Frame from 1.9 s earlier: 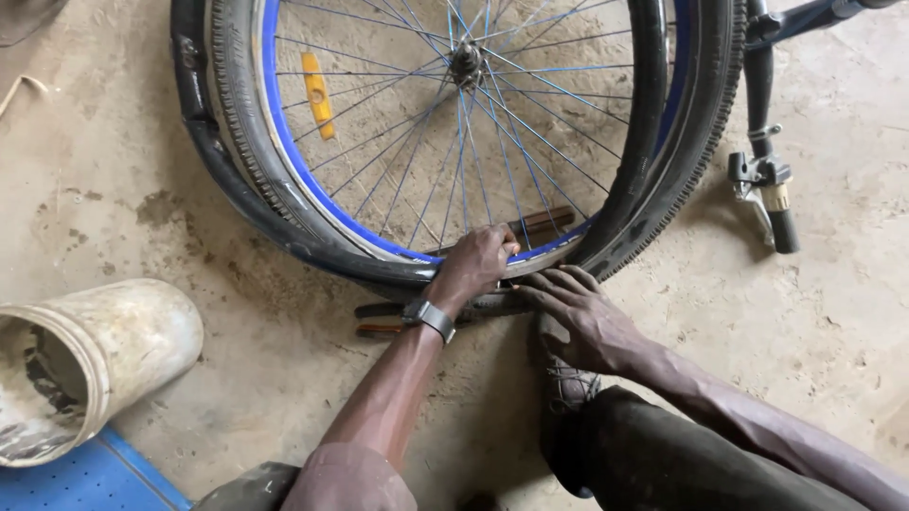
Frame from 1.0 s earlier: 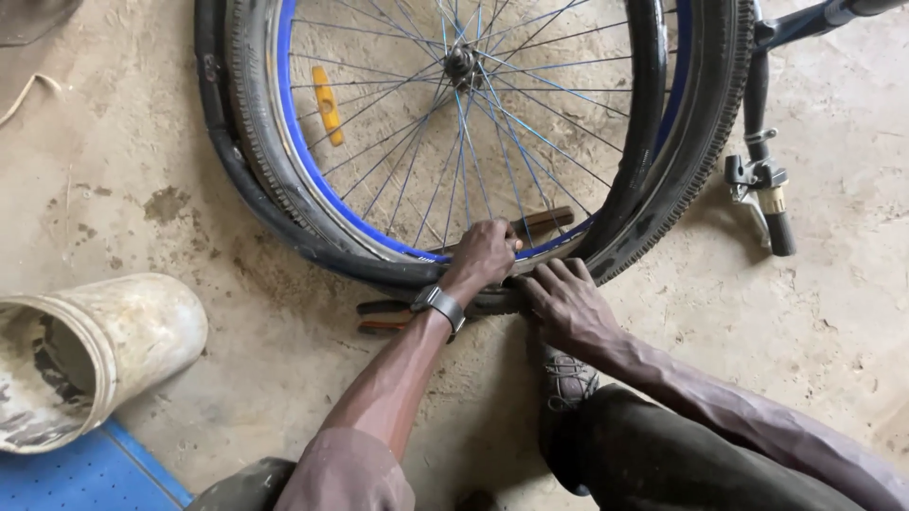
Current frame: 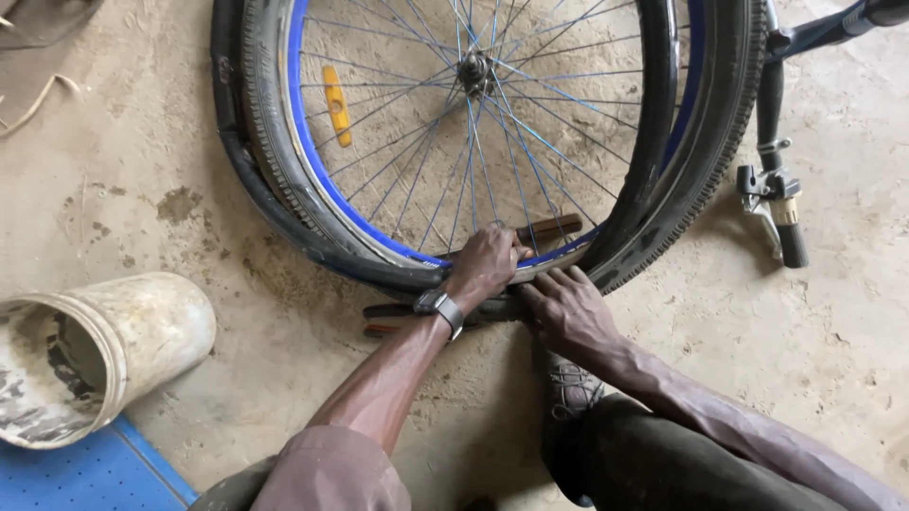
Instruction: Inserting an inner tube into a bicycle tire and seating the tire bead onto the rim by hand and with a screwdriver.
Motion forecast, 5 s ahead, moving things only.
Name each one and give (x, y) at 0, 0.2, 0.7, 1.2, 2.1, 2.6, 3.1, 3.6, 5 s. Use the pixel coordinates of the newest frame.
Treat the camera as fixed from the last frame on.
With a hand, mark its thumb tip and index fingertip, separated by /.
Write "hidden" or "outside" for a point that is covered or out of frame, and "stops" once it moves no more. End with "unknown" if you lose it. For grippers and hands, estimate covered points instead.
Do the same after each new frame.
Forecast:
left hand: (521, 247)/(517, 255) (524, 245)/(516, 252) (517, 251)/(517, 259) (517, 249)/(511, 259) (492, 242)/(500, 243) (498, 326)/(497, 306) (540, 313)/(543, 283) (528, 308)/(538, 279) (501, 307)/(515, 310)
right hand: (534, 320)/(529, 301) (532, 323)/(529, 297) (529, 322)/(531, 299) (536, 310)/(532, 260) (558, 307)/(550, 262) (564, 307)/(570, 275) (568, 288)/(565, 270) (560, 313)/(566, 274) (496, 252)/(499, 246)

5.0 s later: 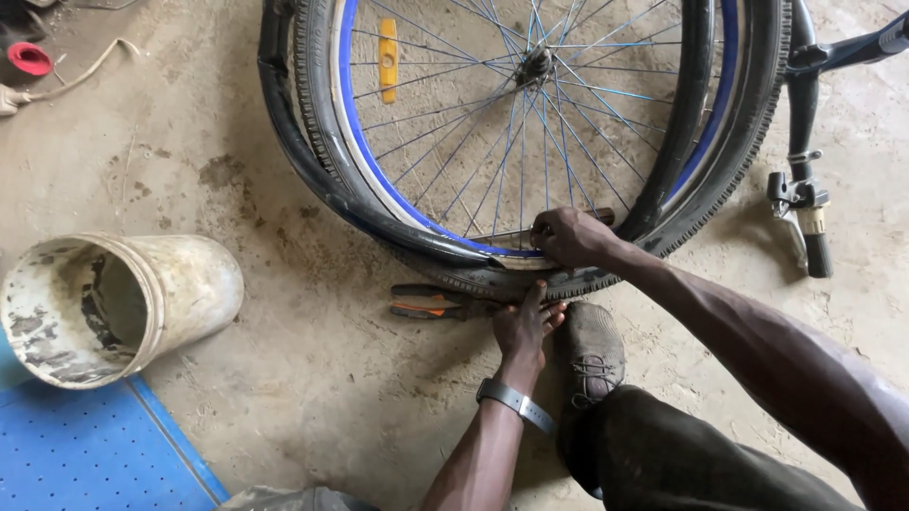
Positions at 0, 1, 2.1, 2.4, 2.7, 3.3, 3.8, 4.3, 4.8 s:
black rubber inner tube: (358, 216) (354, 212) (334, 181) (376, 119) (342, 162) (376, 185) (383, 250) (404, 235) (398, 229)
left hand: (528, 293)/(540, 299) (527, 289)/(555, 289) (339, 186)/(312, 186) (399, 179)/(392, 129) (362, 205)/(327, 154) (448, 244)/(405, 185) (531, 297)/(498, 301) (513, 288)/(515, 267) (522, 281)/(522, 275)
right hand: (530, 235)/(532, 233) (539, 246)/(534, 246) (492, 298)/(482, 263) (488, 293)/(485, 267) (505, 314)/(484, 272) (563, 300)/(563, 269) (565, 252)/(572, 236) (588, 241)/(591, 229) (568, 311)/(572, 267)

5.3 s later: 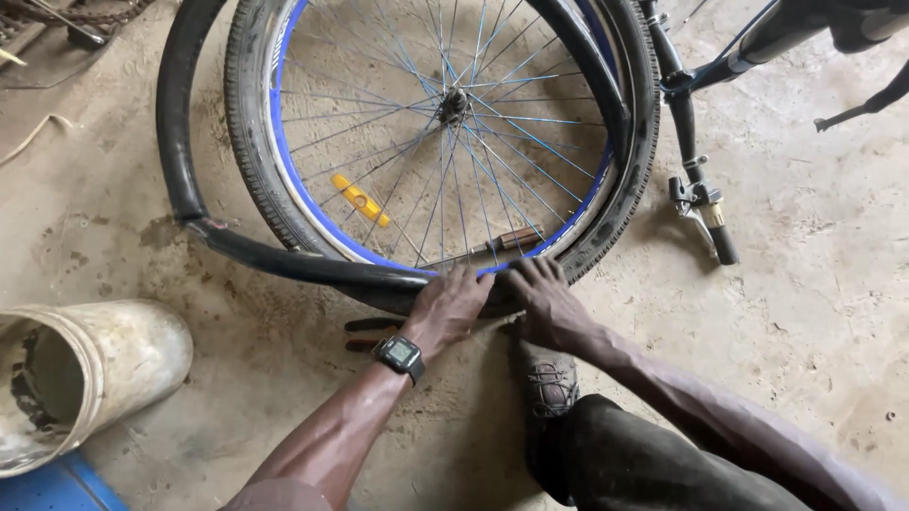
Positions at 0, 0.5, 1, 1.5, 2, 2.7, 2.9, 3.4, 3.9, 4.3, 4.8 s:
bicycle wheel with blue rim and black tire: (453, 106) (453, 109) (450, 114) (447, 123) (460, 122) (448, 172) (444, 154) (374, 122) (375, 119) (368, 128) (368, 128)
black rubber inner tube: (320, 270) (339, 309) (325, 298) (215, 64) (204, 147) (210, 221) (202, 253) (170, 290) (164, 272) (156, 254) (198, 260)
left hand: (463, 298)/(475, 285) (449, 357)/(453, 335) (430, 303)/(433, 291) (447, 311)/(457, 302) (425, 334)/(429, 338) (407, 340)/(426, 300) (404, 355)/(406, 313) (421, 319)/(418, 247) (425, 318)/(420, 280) (439, 315)/(437, 291) (391, 351)/(358, 300)
right hand: (516, 329)/(507, 281) (532, 303)/(530, 263) (500, 295)/(486, 282) (486, 314)/(478, 283) (536, 324)/(540, 283) (518, 347)/(507, 310) (514, 336)/(495, 310) (496, 314)/(477, 237) (484, 300)/(482, 261) (468, 319)/(449, 253) (470, 265)/(457, 236)

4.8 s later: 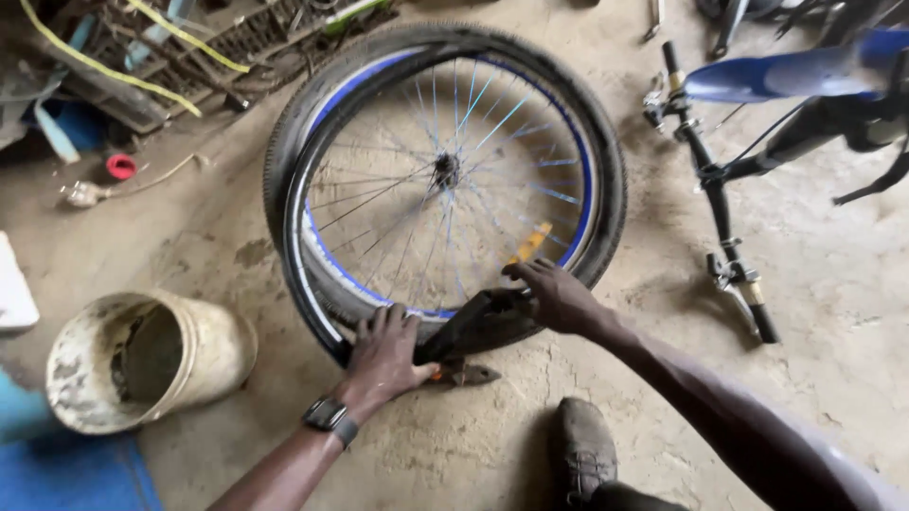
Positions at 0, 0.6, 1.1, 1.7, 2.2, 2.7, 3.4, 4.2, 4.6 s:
black rubber inner tube: (295, 270) (278, 269) (274, 213) (283, 248) (276, 221) (259, 222) (273, 265) (276, 255) (306, 295)
left hand: (438, 375)/(414, 325) (397, 305)/(359, 307) (392, 282)/(366, 236) (383, 339)/(402, 290) (402, 339)/(407, 323) (427, 357)/(445, 318) (401, 340)/(409, 316) (441, 352)/(450, 316) (393, 369)/(374, 335)
right hand: (517, 305)/(507, 278) (530, 315)/(511, 301) (515, 315)/(506, 305) (490, 327)/(485, 323) (493, 355)/(499, 317) (518, 349)/(521, 295) (550, 318)/(534, 280) (511, 342)/(508, 301) (510, 322)/(499, 287)

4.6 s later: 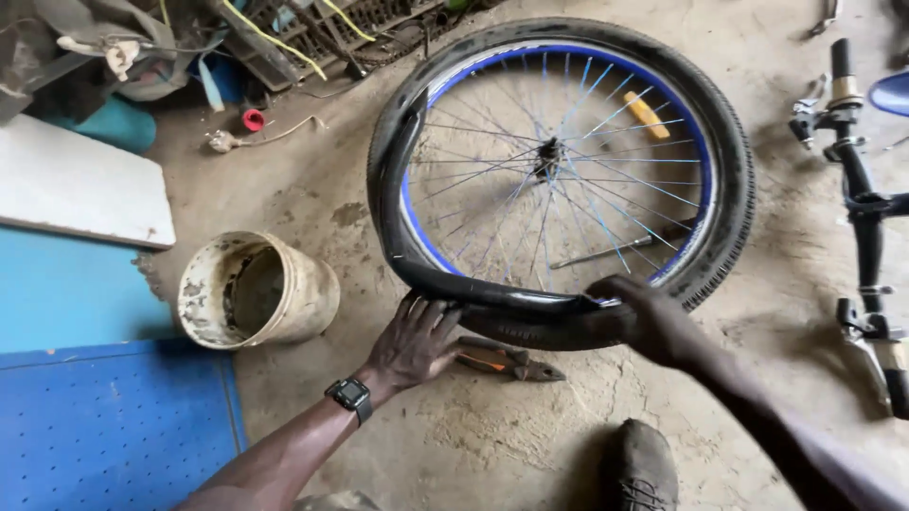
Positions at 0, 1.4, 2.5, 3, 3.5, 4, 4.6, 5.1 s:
black rubber inner tube: (401, 265) (454, 236) (444, 240) (428, 246) (432, 277) (440, 272) (452, 262) (477, 273)
left hand: (469, 351)/(457, 315) (520, 355)/(525, 319) (519, 361)/(538, 297) (518, 326)/(510, 302) (491, 354)/(517, 300) (507, 340)/(522, 317) (519, 335)/(511, 313) (460, 332)/(486, 293)
right hand: (597, 331)/(591, 292) (606, 367)/(603, 303) (556, 366)/(546, 323) (563, 365)/(564, 315) (586, 336)/(578, 324) (553, 355)/(560, 311) (600, 332)/(604, 310) (553, 313)/(553, 297)

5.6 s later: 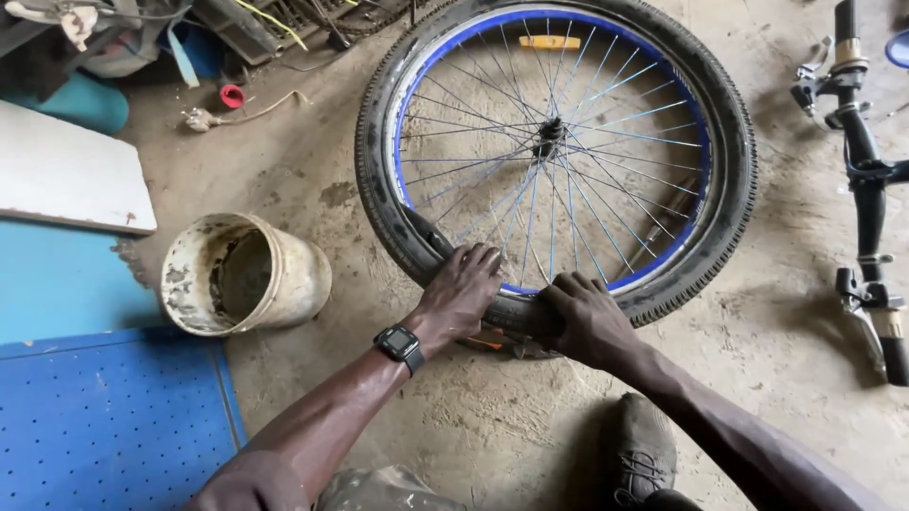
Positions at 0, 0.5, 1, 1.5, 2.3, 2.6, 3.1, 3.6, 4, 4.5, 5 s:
bicycle wheel with blue rim and black tire: (551, 149) (553, 144) (556, 147) (554, 147) (549, 143) (546, 112) outside outside outside outside outside
black rubber inner tube: (438, 241) (416, 225) hidden hidden hidden hidden hidden hidden hidden hidden hidden
left hand: (472, 302)/(486, 288) (431, 307)/(459, 259) (465, 325)/(468, 268) (478, 312)/(465, 271) (414, 212)/(400, 227) (387, 146)/(377, 142) outside unknown
right hand: (539, 349)/(541, 302) (549, 334)/(552, 297) (567, 337)/(580, 290) (626, 286)/(629, 261) (710, 231)/(709, 238) (711, 243)/(700, 262) (632, 192)/(611, 190) unknown

